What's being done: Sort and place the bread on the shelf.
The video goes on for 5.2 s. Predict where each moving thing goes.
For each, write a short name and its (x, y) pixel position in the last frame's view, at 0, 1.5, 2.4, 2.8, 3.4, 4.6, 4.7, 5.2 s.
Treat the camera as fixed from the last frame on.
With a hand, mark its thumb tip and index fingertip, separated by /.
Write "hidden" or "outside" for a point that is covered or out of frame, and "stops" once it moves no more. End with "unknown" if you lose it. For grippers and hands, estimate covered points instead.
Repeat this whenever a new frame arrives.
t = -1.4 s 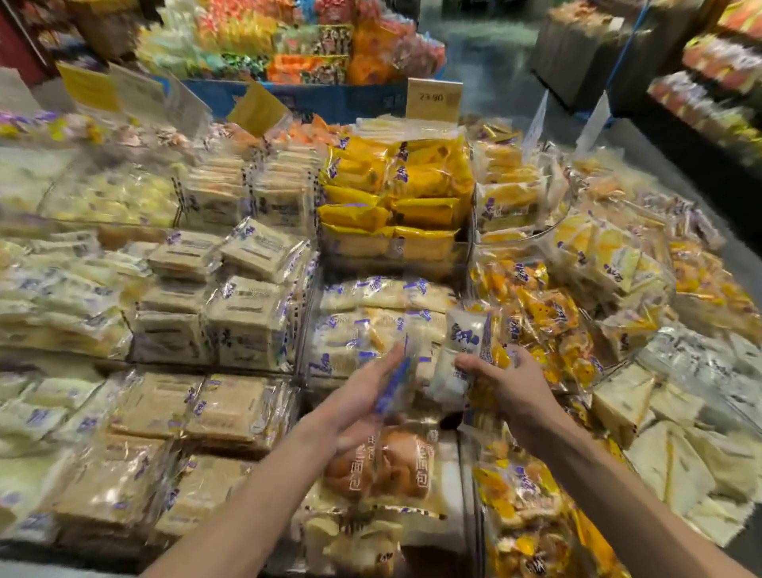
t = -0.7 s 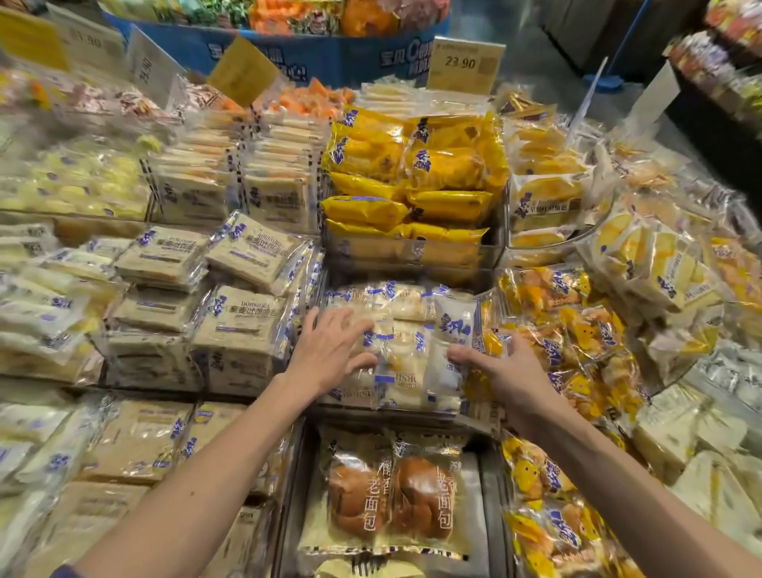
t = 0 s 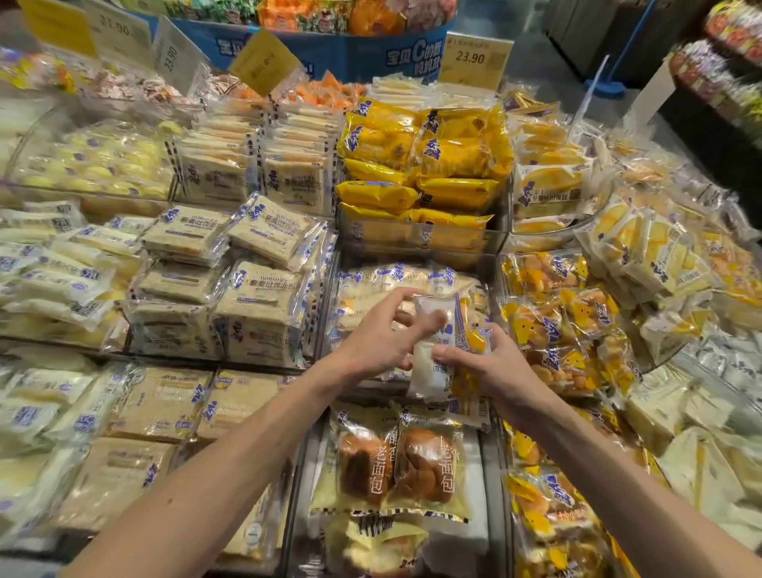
white wrapped bread roll: (432, 346) outside outside (736, 319) (757, 332) stops
white wrapped bread roll: (469, 409) outside outside outside outside outside outside outside
yellow pack of mini buns: (472, 346) outside outside outside outside outside outside outside
left hand: (446, 311)/(432, 299) outside (742, 325)/(729, 314) (741, 323)/(719, 322) outside outside outside outside
right hand: (432, 354)/(449, 324) outside outside outside outside outside outside outside

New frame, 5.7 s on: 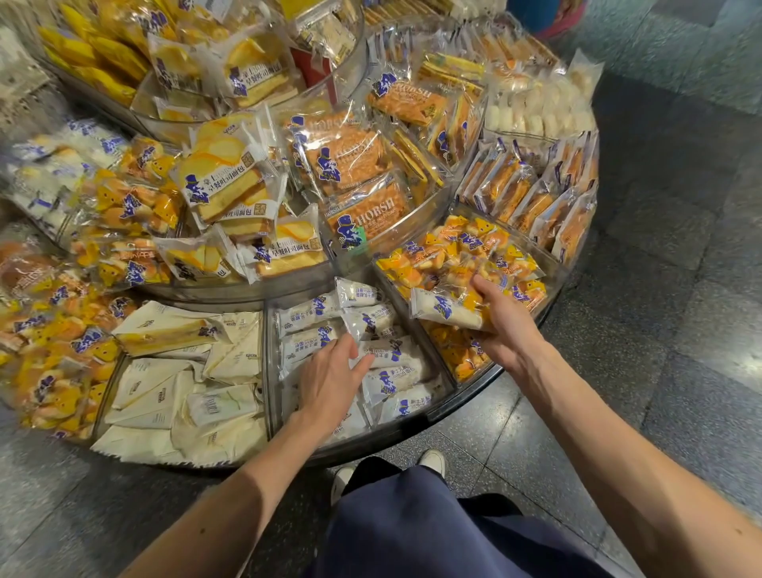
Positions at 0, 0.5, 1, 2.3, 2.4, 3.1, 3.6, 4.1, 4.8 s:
white wrapped bread roll: (449, 310) (434, 321) (410, 336) (309, 324) (311, 325) hidden hidden hidden hidden
yellow pack of mini buns: (462, 284) (453, 293) (444, 299) (366, 323) (365, 319) (418, 307) (504, 260) (508, 275) (506, 291)
left hand: (372, 353)/(354, 356) (383, 359)/(368, 336) (372, 316)/(377, 315) (300, 336)/(303, 312) (321, 316)/(317, 308) (406, 304)/(413, 275) (498, 245)/(491, 254) (509, 278)/(468, 260) (514, 309)/(491, 276)
right hand: (466, 282)/(462, 285) (453, 288)/(466, 292) (428, 286)/(454, 292) (366, 335)/(377, 301) (364, 340)/(368, 300) (440, 314)/(464, 276) (499, 221)/(502, 167) (539, 258)/(524, 248) (557, 287)/(529, 269)

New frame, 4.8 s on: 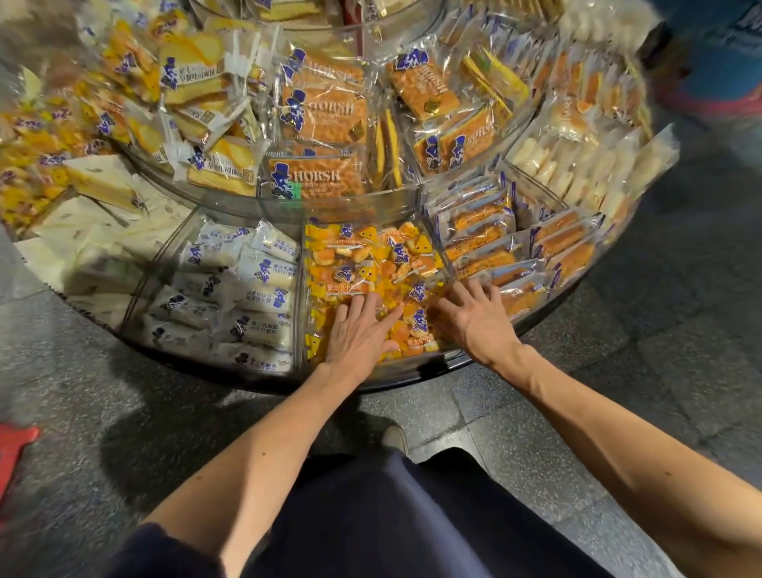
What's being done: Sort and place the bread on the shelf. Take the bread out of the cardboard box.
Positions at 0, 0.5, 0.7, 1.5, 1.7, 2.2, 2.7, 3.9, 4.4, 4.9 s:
yellow pack of mini buns: (408, 319) (355, 336) (355, 336) hidden hidden hidden hidden hidden hidden hidden
left hand: (398, 339)/(400, 297) (365, 294)/(350, 307) (244, 306)/(194, 337) outside outside outside outside outside outside outside
right hand: (461, 346)/(446, 314) (413, 296)/(428, 292) (313, 332)/(336, 335) outside outside outside outside outside outside outside

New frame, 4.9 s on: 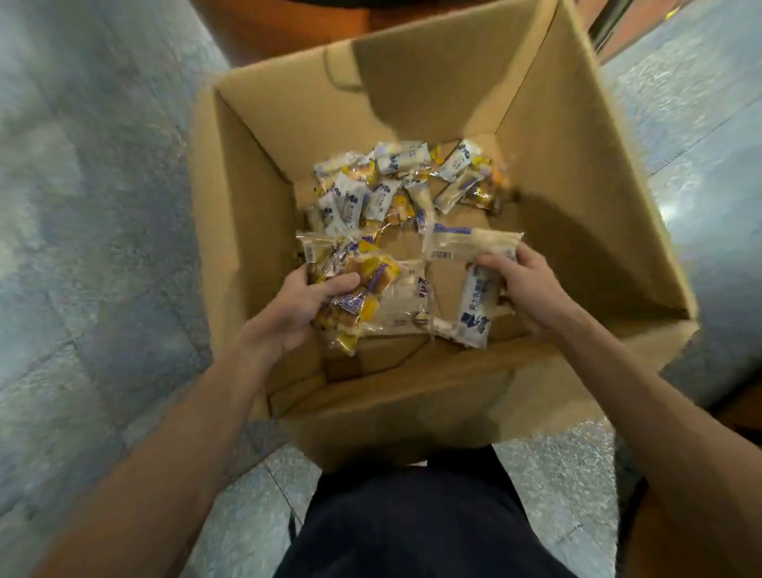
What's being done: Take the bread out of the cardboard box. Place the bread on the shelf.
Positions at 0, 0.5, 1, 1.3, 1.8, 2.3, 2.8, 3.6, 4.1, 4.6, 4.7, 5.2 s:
white wrapped bread roll: (473, 244) outside hidden hidden hidden hidden hidden hidden hidden hidden hidden hidden
white wrapped bread roll: (477, 305) outside hidden hidden hidden hidden outside outside outside outside outside outside
yellow pack of mini buns: (355, 292) (457, 298) hidden hidden hidden hidden outside outside outside outside outside outside
flat brown toast packet: (319, 254) (376, 223) hidden hidden hidden hidden outside outside outside outside stops
flat brown toast packet: (399, 298) (573, 291) hidden hidden hidden outside outside outside outside outside outside outside
left hand: (361, 283)/(351, 269) (459, 290)/(458, 253) unknown
right hand: (477, 255)/(474, 244) outside unknown

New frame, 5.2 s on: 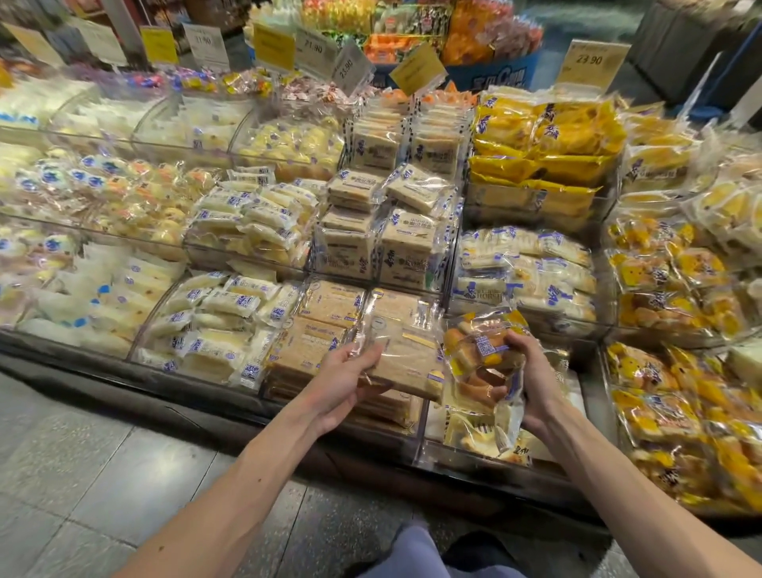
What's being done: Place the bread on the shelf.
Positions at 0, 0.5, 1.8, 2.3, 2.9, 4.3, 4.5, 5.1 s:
white wrapped bread roll: (510, 414) (517, 436) outside outside outside outside outside outside
yellow pack of mini buns: (485, 346) (488, 363) (712, 441) outside (674, 368) outside stops
flat brown toast packet: (405, 356) (390, 363) (381, 364) (381, 364) (381, 364) hidden hidden hidden
left hand: (382, 351)/(389, 354) (373, 358)/(372, 321) (720, 460)/(721, 419) outside (665, 357)/(655, 341) outside outside outside
right hand: (501, 331)/(481, 347) (509, 343)/(491, 359) outside/(752, 471) outside outside outside outside outside

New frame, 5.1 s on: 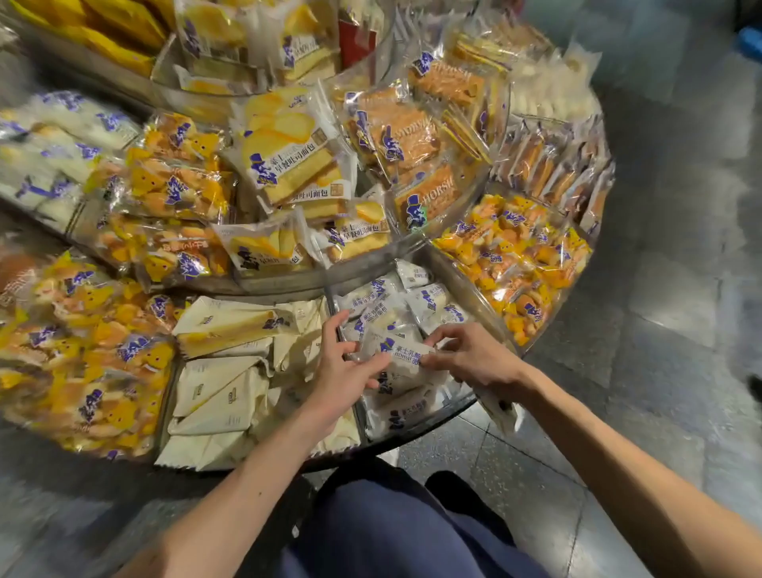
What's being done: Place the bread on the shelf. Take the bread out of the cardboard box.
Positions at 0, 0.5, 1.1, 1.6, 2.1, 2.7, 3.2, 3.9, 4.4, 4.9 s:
white wrapped bread roll: (399, 354) (387, 348) (386, 339) (386, 339) (386, 339) (386, 339) (386, 339) (386, 339) hidden hidden
white wrapped bread roll: (500, 408) (483, 370) (464, 331) (481, 327) (472, 361) (417, 378) (405, 372) (466, 545) hidden hidden
left hand: (388, 357)/(358, 316) (375, 356)/(357, 339) (373, 343)/(350, 321) (477, 340)/(478, 336) (465, 384)/(453, 357) (396, 383)/(389, 365) (380, 377)/(367, 354) outside unknown
right hand: (420, 362)/(426, 357) (395, 339)/(401, 323) (394, 295)/(416, 306) (440, 276)/(452, 287) (465, 335)/(464, 339) (441, 365)/(428, 356) (423, 353)/(409, 339) outside outside unknown

